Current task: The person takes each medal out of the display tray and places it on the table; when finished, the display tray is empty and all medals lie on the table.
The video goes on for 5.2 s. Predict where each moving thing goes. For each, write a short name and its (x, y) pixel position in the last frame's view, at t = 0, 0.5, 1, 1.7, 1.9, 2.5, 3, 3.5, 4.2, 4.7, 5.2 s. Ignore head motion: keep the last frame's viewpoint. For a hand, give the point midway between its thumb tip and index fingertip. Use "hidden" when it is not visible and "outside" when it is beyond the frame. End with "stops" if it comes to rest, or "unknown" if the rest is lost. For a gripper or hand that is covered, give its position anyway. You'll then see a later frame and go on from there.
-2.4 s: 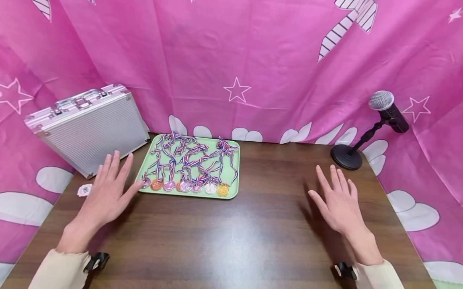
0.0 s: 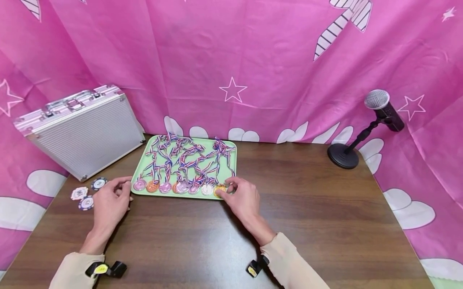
gold medal with striped ribbon: (220, 190) (220, 190) (220, 190) (237, 168) (249, 155) (264, 127) (249, 174) (256, 180) (252, 185) (252, 186) (255, 186)
right hand: (213, 186) (211, 187) (214, 183) (232, 160) (244, 147) (261, 124) (244, 169) (252, 175) (248, 180) (249, 180) (251, 182)

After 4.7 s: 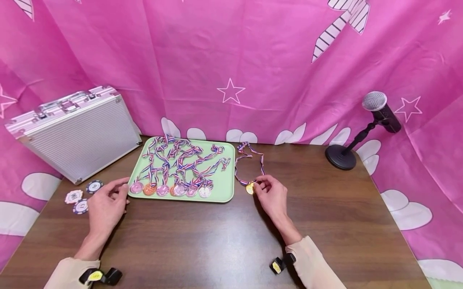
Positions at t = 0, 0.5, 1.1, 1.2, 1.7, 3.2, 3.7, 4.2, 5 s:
silver medal with striped ribbon: (204, 191) (204, 191) (204, 191) (204, 191) (204, 191) (209, 191) (223, 177) (239, 159) (291, 129)
right hand: (248, 182) (250, 184) (252, 182) (248, 181) (214, 185) (202, 185) (217, 169) (234, 153) (287, 123)

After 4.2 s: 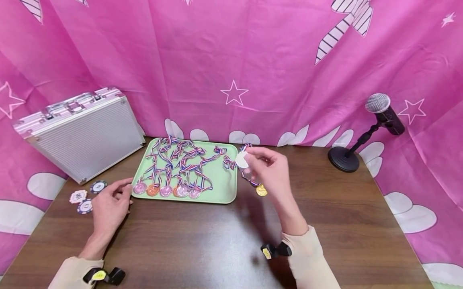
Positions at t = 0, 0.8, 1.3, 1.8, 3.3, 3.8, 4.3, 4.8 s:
silver medal with striped ribbon: (242, 160) (294, 130) (281, 166) (276, 187) (270, 191) stops
right hand: (237, 154) (290, 125) (275, 162) (269, 182) (265, 188) (268, 188) (257, 186) (223, 190)

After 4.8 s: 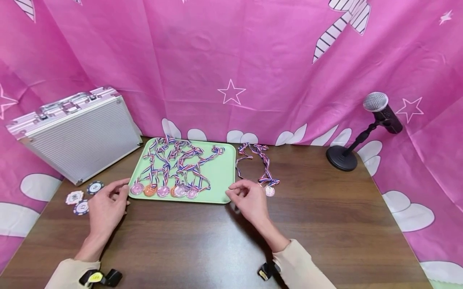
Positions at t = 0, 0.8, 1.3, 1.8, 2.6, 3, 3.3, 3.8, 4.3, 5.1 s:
silver medal with striped ribbon: (192, 193) (192, 193) (191, 194) (198, 188) (205, 186) (217, 173) (236, 160) (279, 139) (303, 132) (282, 183)
right hand: (221, 190) (190, 193) (187, 193) (194, 187) (202, 181) (213, 168) (232, 155) (274, 132) (299, 129) (278, 178)

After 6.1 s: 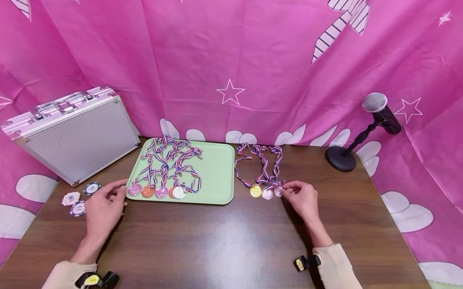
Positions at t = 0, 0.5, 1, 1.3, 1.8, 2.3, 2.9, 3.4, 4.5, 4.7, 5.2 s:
silver medal with striped ribbon: (179, 192) (179, 192) (179, 192) (179, 192) (179, 192) (179, 192) (178, 192) (179, 191) (188, 191) (198, 187) (216, 176)
right hand: (274, 188) (277, 186) (268, 182) (248, 188) (211, 199) (185, 202) (175, 191) (171, 190) (184, 184) (193, 180) (211, 170)

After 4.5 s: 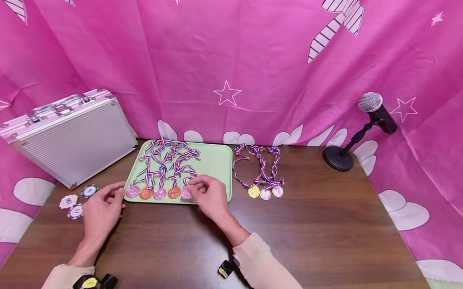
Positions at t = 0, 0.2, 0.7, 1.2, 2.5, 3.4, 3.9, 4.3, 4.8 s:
silver medal with striped ribbon: (187, 192) (196, 188) (214, 177) (236, 164) (323, 121) (290, 188) (286, 192) stops
right hand: (182, 185) (190, 181) (208, 171) (231, 157) (318, 118) (284, 183) (280, 188) (280, 189) (277, 191)

